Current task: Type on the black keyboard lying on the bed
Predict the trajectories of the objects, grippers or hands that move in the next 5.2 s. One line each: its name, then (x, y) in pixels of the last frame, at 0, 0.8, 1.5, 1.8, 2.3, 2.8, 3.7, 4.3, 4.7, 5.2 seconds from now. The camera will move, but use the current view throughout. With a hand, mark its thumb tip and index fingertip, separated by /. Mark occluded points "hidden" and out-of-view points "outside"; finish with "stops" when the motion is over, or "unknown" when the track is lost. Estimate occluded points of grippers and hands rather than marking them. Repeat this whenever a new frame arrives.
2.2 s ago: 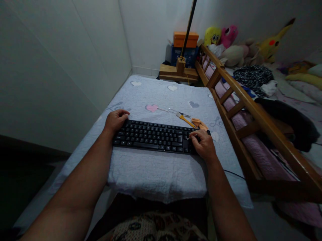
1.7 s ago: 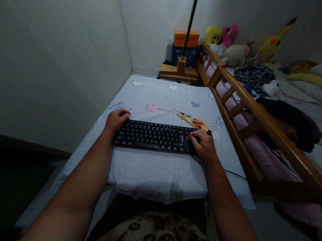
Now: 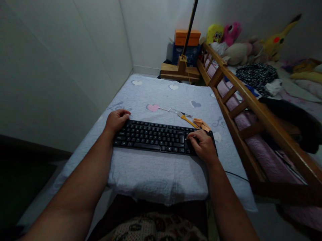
small white cotton swab: (187, 138) (187, 134) (187, 134) (188, 134) (191, 135) (188, 134) (192, 133) (191, 132) stops
right hand: (191, 137)/(187, 139) (190, 134)/(186, 136) (190, 134)/(187, 136) (191, 134)/(187, 135) (194, 134)/(191, 136) (191, 134)/(187, 135) (194, 133)/(191, 134) (192, 130)/(190, 133) (192, 128)/(190, 131) (192, 128)/(189, 129)

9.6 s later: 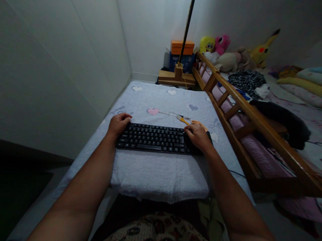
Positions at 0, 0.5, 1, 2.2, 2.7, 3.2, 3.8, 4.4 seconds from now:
small white cotton swab: (185, 129) (186, 130) (185, 134) (186, 132) (185, 134) (184, 134) (180, 134) (179, 134)

